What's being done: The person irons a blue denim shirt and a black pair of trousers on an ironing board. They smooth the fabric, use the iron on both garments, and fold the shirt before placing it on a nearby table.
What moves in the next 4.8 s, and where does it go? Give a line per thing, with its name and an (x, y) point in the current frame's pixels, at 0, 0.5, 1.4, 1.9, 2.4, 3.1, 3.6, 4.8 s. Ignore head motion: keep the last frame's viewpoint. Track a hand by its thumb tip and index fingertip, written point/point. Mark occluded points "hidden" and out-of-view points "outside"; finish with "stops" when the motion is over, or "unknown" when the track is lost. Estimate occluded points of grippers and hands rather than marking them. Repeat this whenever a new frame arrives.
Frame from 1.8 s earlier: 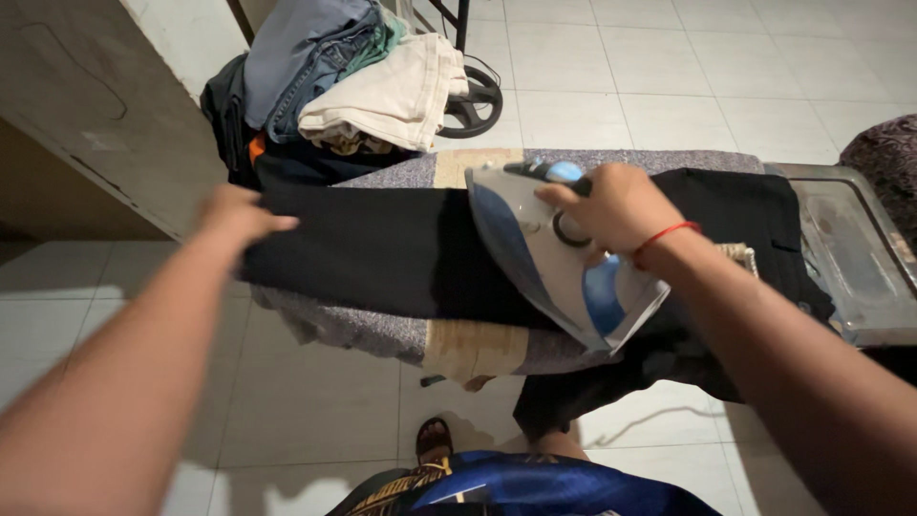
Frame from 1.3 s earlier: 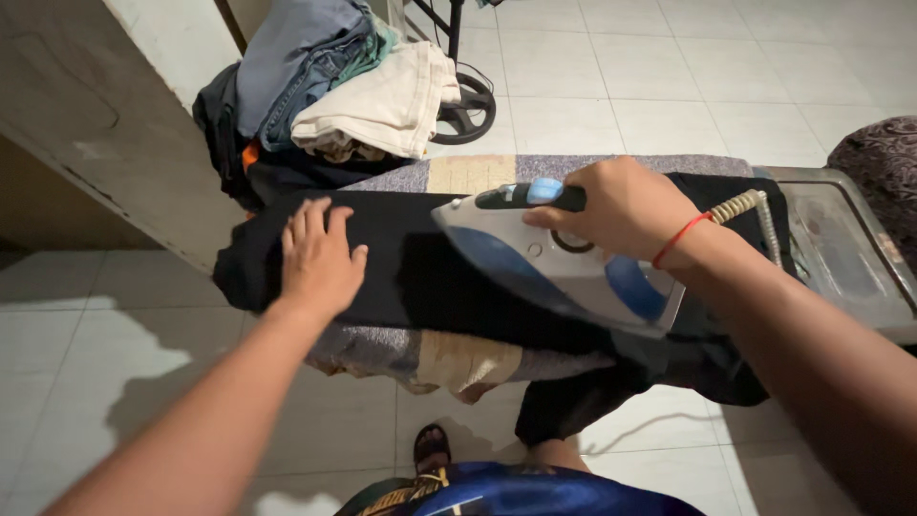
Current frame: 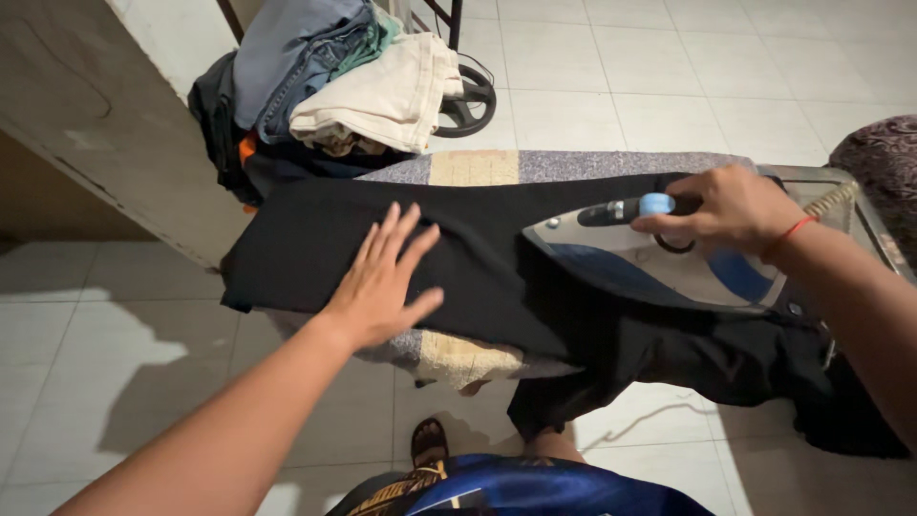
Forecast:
blue and white steam iron: (659, 255) (535, 236) (551, 215) (683, 230) (569, 218) (527, 240) (488, 247) (574, 292)
left hand: (441, 293)/(435, 226) (382, 329)/(411, 291) (388, 248)/(360, 198) (381, 248)/(353, 198) (382, 248)/(353, 199) (366, 257)/(348, 209) (336, 248)/(340, 207) (335, 247)/(338, 206)
right hand: (643, 232)/(672, 229) (508, 218)/(542, 207) (516, 190)/(561, 201) (655, 194)/(695, 207) (539, 175)/(583, 185) (489, 216)/(534, 216) (449, 219)/(497, 228) (547, 277)/(570, 272)

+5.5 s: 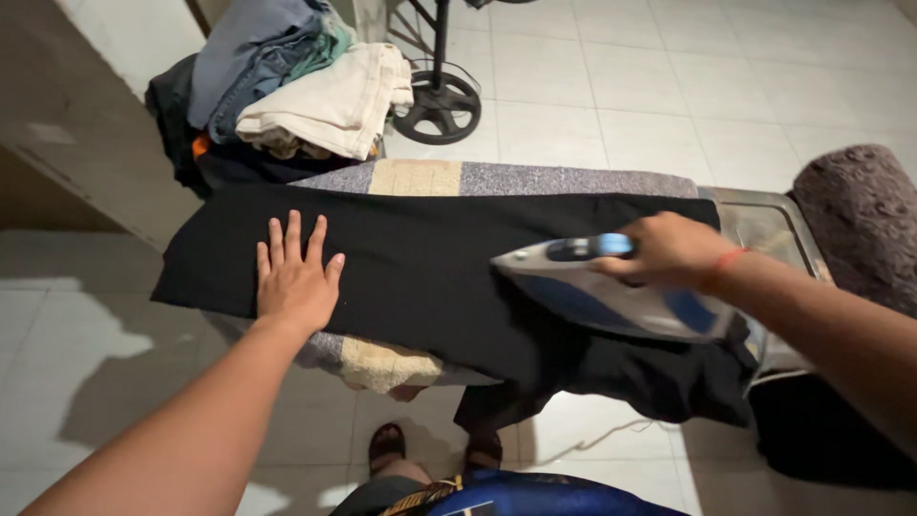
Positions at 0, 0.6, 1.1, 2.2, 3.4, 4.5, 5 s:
blue and white steam iron: (619, 287) (585, 246) (633, 235) (715, 255) (608, 270) (539, 302) (387, 298)
black trousers: (473, 284) (473, 284) (473, 284) (473, 284) (473, 284) (475, 246) (348, 280)
left hand: (341, 256)/(320, 215) (402, 273)/(370, 228) (400, 269)/(367, 224) (403, 266)/(370, 222) (400, 270)/(366, 225) (222, 293)/(212, 309) (218, 297)/(134, 271)
right hand: (592, 272)/(623, 274) (552, 227)/(595, 229) (597, 199)/(642, 211) (701, 240)/(733, 239) (596, 271)/(613, 255) (518, 292)/(532, 279) (346, 274)/(391, 267)

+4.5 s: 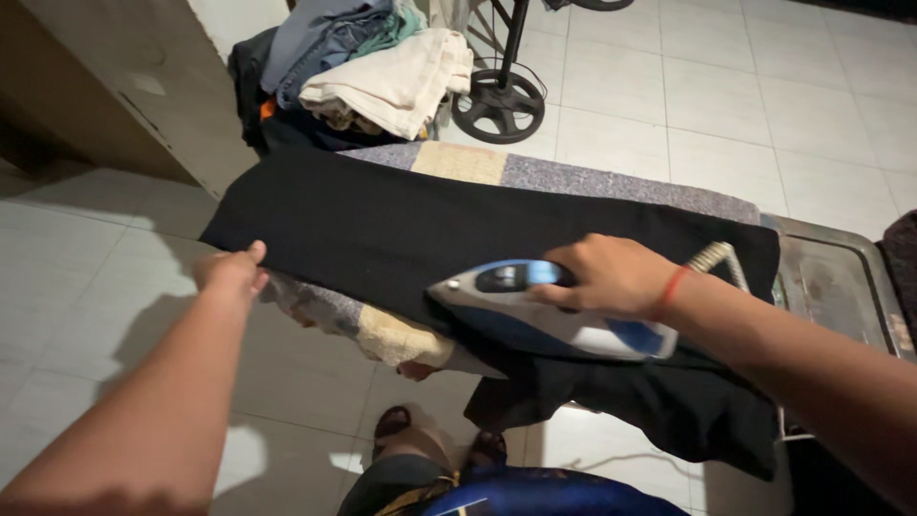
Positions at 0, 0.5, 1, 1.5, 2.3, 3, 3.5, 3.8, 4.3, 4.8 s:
blue and white steam iron: (552, 311) (388, 272) (486, 286) (380, 225) (412, 206) (467, 210) (449, 247) (417, 249) (345, 243) (486, 262)
black trousers: (502, 244) (489, 287) stops
left hand: (260, 245)/(249, 258) (254, 247)/(187, 209) (336, 252)/(295, 183) (337, 263)/(290, 180) (335, 263)/(288, 180) (341, 264)/(290, 179) (357, 278)/(310, 185) (333, 272)/(297, 184) (289, 283)/(281, 181) (294, 281)/(286, 179)
right hand: (531, 295)/(551, 287) (368, 245)/(413, 248) (487, 252)/(521, 275) (377, 191)/(426, 210) (412, 164)/(462, 196) (462, 160)/(506, 199) (444, 217)/(490, 239) (423, 241)/(448, 233) (351, 234)/(391, 231) (482, 242)/(525, 259)

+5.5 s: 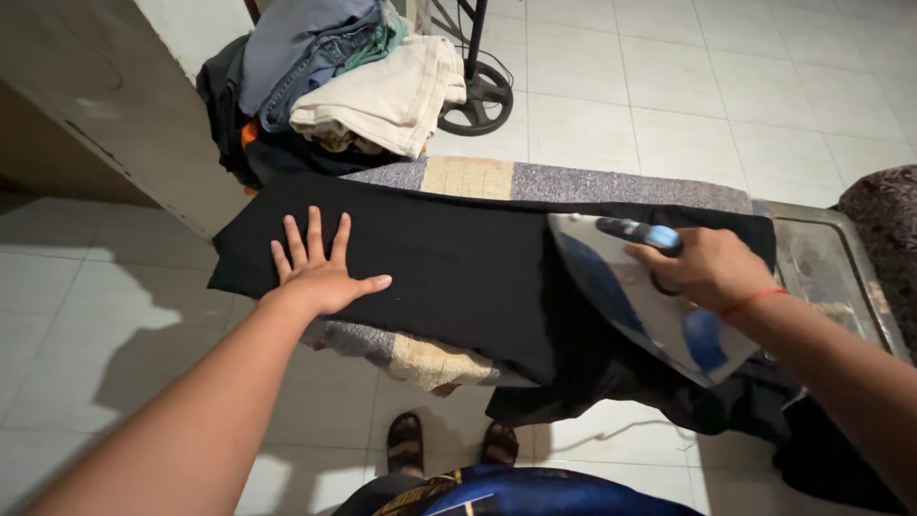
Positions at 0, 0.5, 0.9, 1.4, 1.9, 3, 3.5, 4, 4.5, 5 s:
blue and white steam iron: (656, 294) (719, 261) (800, 274) (865, 287) (863, 284) outside stops
black trousers: (509, 287) (509, 287) (509, 287) (509, 287) (509, 287) (571, 283) (502, 240) (513, 189) (514, 205) (505, 205)
left hand: (387, 283)/(342, 215) (457, 305)/(395, 225) (464, 305)/(394, 227) (460, 300)/(387, 229) (470, 296)/(452, 296) (634, 230)/(606, 242) (531, 226)/(479, 184) (490, 218)/(484, 228) (481, 214)/(450, 203) (354, 246)/(344, 236)
right hand: (625, 248)/(660, 277) (642, 222)/(686, 256) (687, 223)/(725, 259) (774, 225)/(814, 263) (830, 231)/(865, 250) (815, 247)/(786, 276) (645, 318)/(634, 335) (836, 193)/(804, 196) (827, 207)/(790, 219) (767, 236)/(781, 215)

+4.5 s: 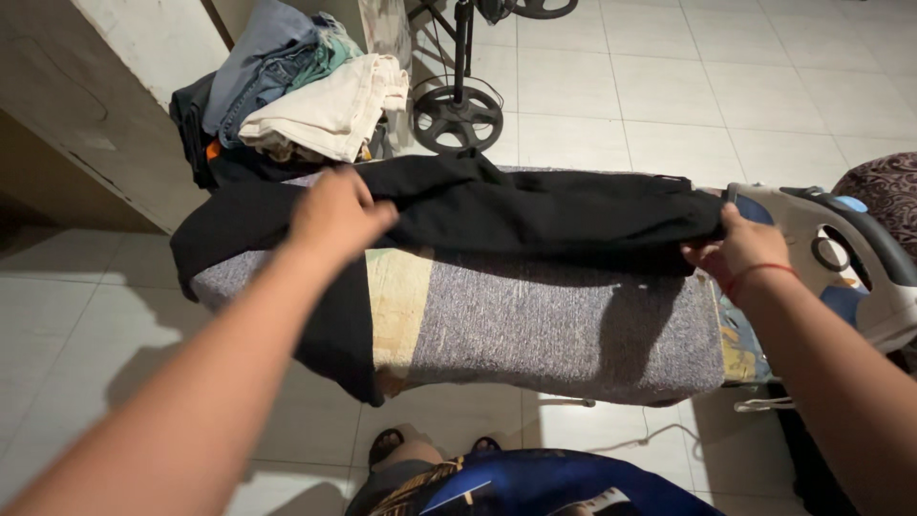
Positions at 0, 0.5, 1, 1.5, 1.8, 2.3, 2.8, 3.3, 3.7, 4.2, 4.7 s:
black trousers: (473, 215) (469, 215) (469, 256) (475, 261) (468, 263) (469, 259) (473, 257) (486, 231) (503, 103) (471, 266) (468, 281)
left hand: (387, 217)/(361, 208) (284, 253)/(278, 246) (297, 208)/(302, 191) (368, 303)/(367, 296) (357, 315)/(358, 306) (336, 307)/(341, 301) (332, 315)/(336, 302) (302, 201)/(314, 198) (211, 33)/(202, 28) (299, 347)/(292, 342) (322, 242)/(322, 237)
right hand: (727, 192)/(700, 208) (696, 228)/(713, 207) (708, 244)/(751, 241) (710, 261)/(706, 264) (733, 257)/(726, 261) (742, 249)/(732, 252) (744, 245)/(738, 250) (692, 185)/(690, 195) (798, 2)/(763, 16) (715, 300)/(709, 311) (644, 297)/(682, 250)

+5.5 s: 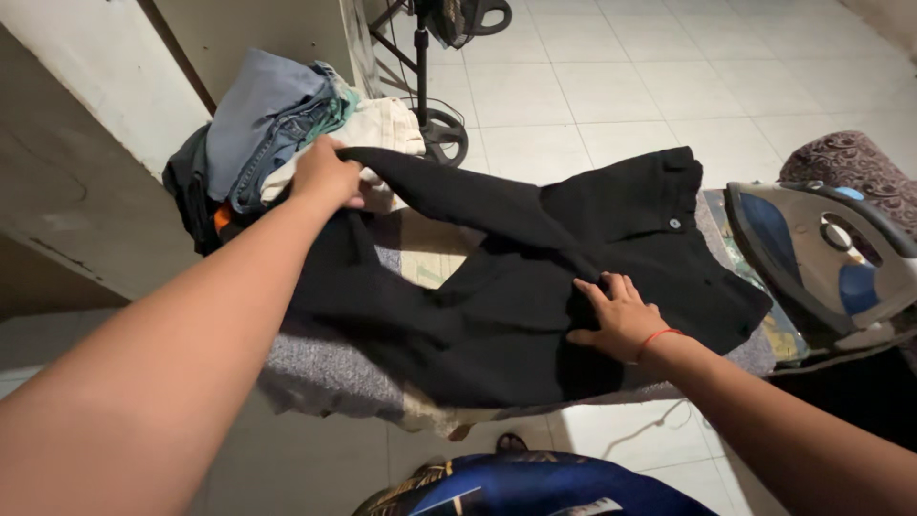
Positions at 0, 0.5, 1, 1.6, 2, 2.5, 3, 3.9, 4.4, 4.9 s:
black trousers: (523, 287) (507, 284) (503, 289) (513, 284) (521, 288) (512, 278) (508, 280) (530, 270) (527, 268) (499, 265)
left hand: (359, 171)/(346, 158) (426, 325)/(418, 297) (445, 260)/(432, 269) (452, 225)/(448, 241) (482, 269)/(454, 248) (384, 300)/(353, 299) (275, 273)/(221, 227) (334, 142)/(309, 123) (353, 251)/(342, 232) (211, 342)/(217, 360)
right hand: (572, 341)/(577, 282) (637, 280)/(644, 252) (679, 210)/(675, 206) (690, 223)/(687, 225) (703, 286)/(701, 273) (622, 287)/(617, 245) (598, 294)/(597, 249) (616, 294)/(609, 254) (653, 279)/(664, 244) (548, 359)/(537, 339)

